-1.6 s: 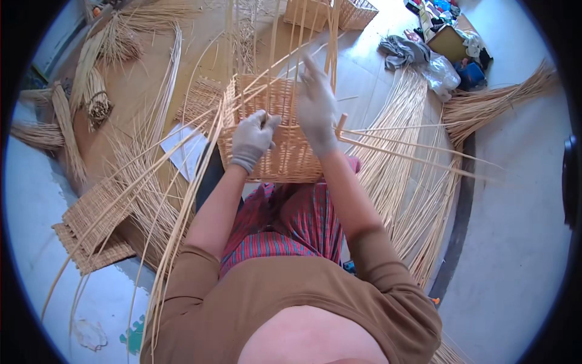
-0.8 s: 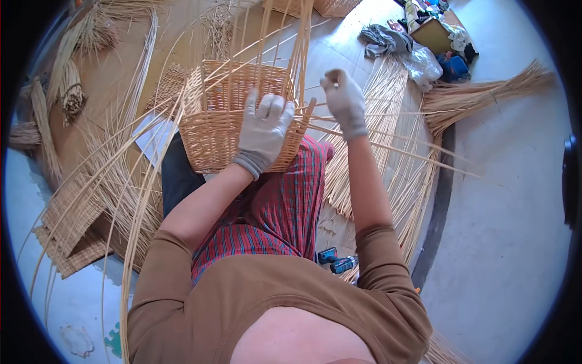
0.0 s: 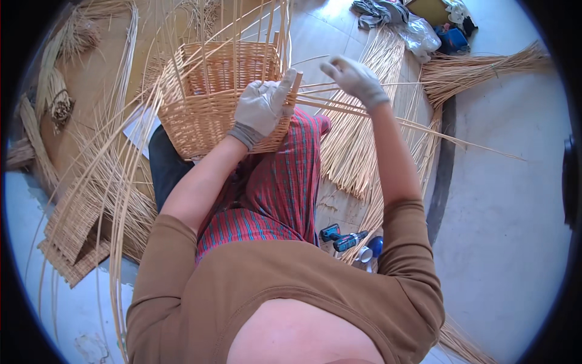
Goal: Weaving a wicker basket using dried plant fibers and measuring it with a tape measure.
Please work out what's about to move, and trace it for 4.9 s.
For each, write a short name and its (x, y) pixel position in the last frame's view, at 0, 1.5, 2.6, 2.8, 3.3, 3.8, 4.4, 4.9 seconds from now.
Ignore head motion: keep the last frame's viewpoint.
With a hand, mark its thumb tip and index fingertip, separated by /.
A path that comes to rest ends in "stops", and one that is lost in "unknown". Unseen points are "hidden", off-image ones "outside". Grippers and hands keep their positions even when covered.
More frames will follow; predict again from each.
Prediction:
unfinished wicker basket: (225, 100) (233, 101) (237, 99) (240, 98) (232, 99) (232, 101) stops
left hand: (293, 109)/(292, 69) (259, 41)/(255, 36) (177, 119)/(163, 105) (184, 118)/(169, 106) (174, 128)/(156, 106) (179, 118)/(171, 116) (213, 90)/(210, 92) (208, 75)/(200, 75)
right hand: (320, 70)/(333, 71) (278, 80)/(292, 82) (184, 43)/(222, 53) (183, 41)/(192, 34) (138, 55)/(168, 12) (278, 81)/(260, 86) (267, 55)/(280, 33) (309, 85)/(313, 81)

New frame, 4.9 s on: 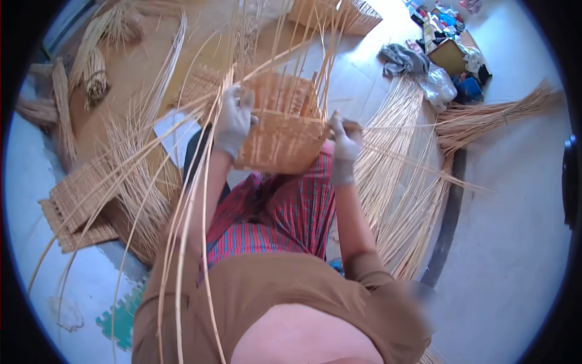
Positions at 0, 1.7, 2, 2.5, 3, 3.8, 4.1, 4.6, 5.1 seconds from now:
unfinished wicker basket: (275, 122) (262, 123) (271, 120) (262, 116) (272, 119) (270, 115) (268, 119) stops
left hand: (254, 95)/(246, 93) (193, 153)/(199, 153) (217, 143)/(203, 107) (209, 134)/(204, 119) (227, 101)/(229, 89) (237, 123)/(237, 107) (274, 110)/(262, 113) (274, 105)/(264, 108) (299, 139)/(318, 112)
right hand: (338, 119)/(341, 117) (182, 235)/(161, 214) (197, 235)/(207, 225) (311, 116)/(309, 110) (242, 33)/(244, 12) (244, 106)/(248, 101) (308, 93)/(317, 79) (295, 126)/(312, 96) (361, 118)/(367, 115)

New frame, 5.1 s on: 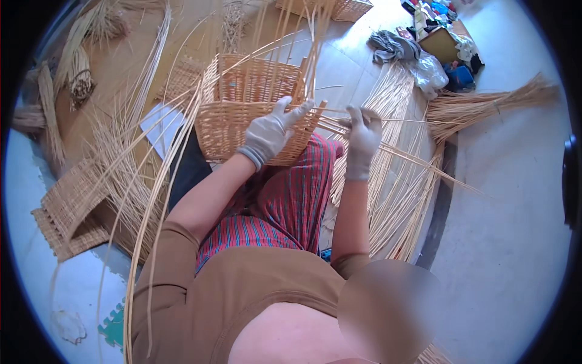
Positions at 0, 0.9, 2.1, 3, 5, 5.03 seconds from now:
left hand: (290, 128)/(309, 100) (203, 129)/(194, 115) (272, 119)/(286, 93) (200, 125)/(201, 116) (268, 112)/(276, 93) (272, 113)/(279, 93)
right hand: (354, 106)/(359, 102) (177, 191)/(155, 189) (310, 75)/(318, 56) (195, 157)/(189, 143) (346, 105)/(347, 101) (346, 104)/(347, 101)

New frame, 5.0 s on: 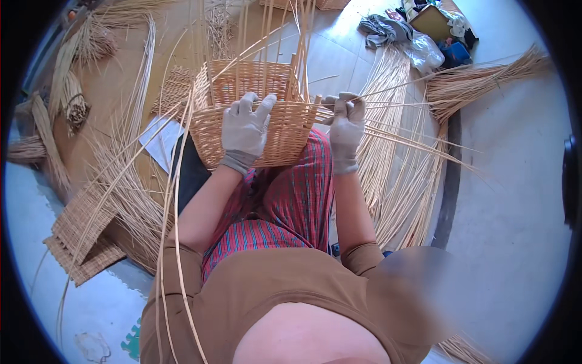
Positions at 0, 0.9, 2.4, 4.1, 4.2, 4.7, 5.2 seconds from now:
unfinished wicker basket: (253, 113) (257, 115) (225, 121) (253, 121) (255, 121) (263, 120) (255, 113)
red-handled cutting pliers: hidden hidden hidden (354, 144) (351, 134) (294, 87) (372, 146)
left hand: (266, 117)/(271, 97) (248, 120)/(244, 114) (230, 105)/(227, 85) (248, 104)/(245, 102) (249, 102)/(247, 100) (310, 137)/(318, 122) (280, 173)/(279, 168)
right hand: (341, 99)/(342, 96) (231, 95)/(227, 91) (328, 103)/(323, 99) (349, 166)/(371, 150) (350, 151)/(373, 132) (312, 71)/(305, 63) (357, 153)/(362, 146)

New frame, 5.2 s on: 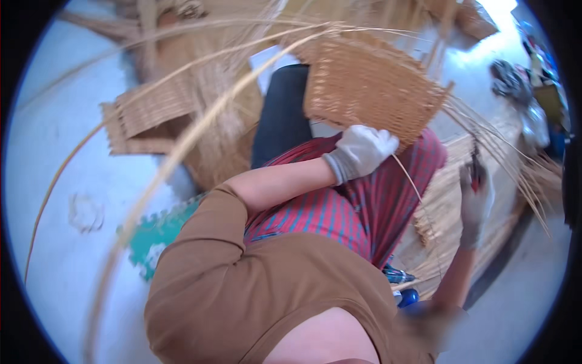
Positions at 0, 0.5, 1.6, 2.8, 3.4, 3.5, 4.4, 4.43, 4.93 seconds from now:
unfinished wicker basket: (373, 86) (376, 82) (346, 82) (379, 94) (373, 90) (374, 89) (372, 88) (372, 88) (368, 88)
long wicker strand: hidden hidden hidden (424, 191) (508, 159) (497, 145) (493, 138) (493, 138) (504, 137)
left hand: (385, 146)/(386, 141) (215, 184)/(210, 177) (304, 106)/(304, 85) (400, 192)/(405, 182) (388, 89)/(389, 59) (386, 90)/(389, 59) (422, 96)/(415, 89) (422, 97)/(418, 86) (438, 119)/(436, 108)
right hand: (461, 167)/(467, 163) (382, 195)/(375, 188) (369, 212)/(370, 211) (394, 199)/(395, 189) (485, 133)/(484, 131) (475, 127)/(475, 126) (486, 127)/(491, 125) (486, 128)/(491, 126) (495, 134)/(502, 126)

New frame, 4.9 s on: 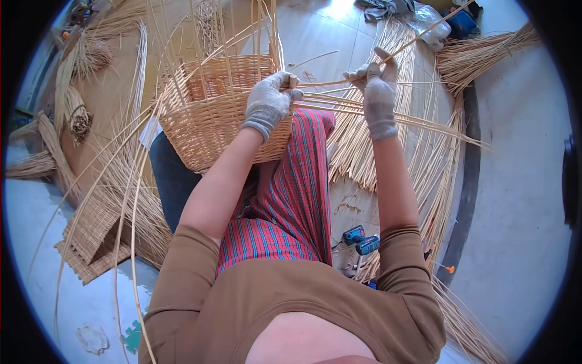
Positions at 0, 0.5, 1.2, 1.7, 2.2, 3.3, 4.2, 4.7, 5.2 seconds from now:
unfinished wicker basket: (225, 111) (220, 111) (237, 113) (233, 119) (244, 114) (239, 118) (235, 112) (237, 114) (232, 113)
long wicker strand: (384, 60) (202, 121) hidden hidden hidden hidden hidden hidden hidden
left hand: (304, 91)/(298, 83) (262, 84)/(263, 71) (203, 125)/(199, 121) (189, 130)/(175, 122) (187, 133)/(172, 119) (212, 135)/(209, 101) (253, 115)/(266, 90) (180, 138)/(174, 139) (191, 125)/(187, 109)
right hand: (371, 64)/(375, 51) (251, 92)/(275, 42) (295, 84)/(308, 85) (195, 84)/(214, 74) (194, 72)/(211, 61) (233, 40)/(235, 22) (354, 123)/(358, 107) (190, 175)/(181, 165) (232, 141)/(222, 137)

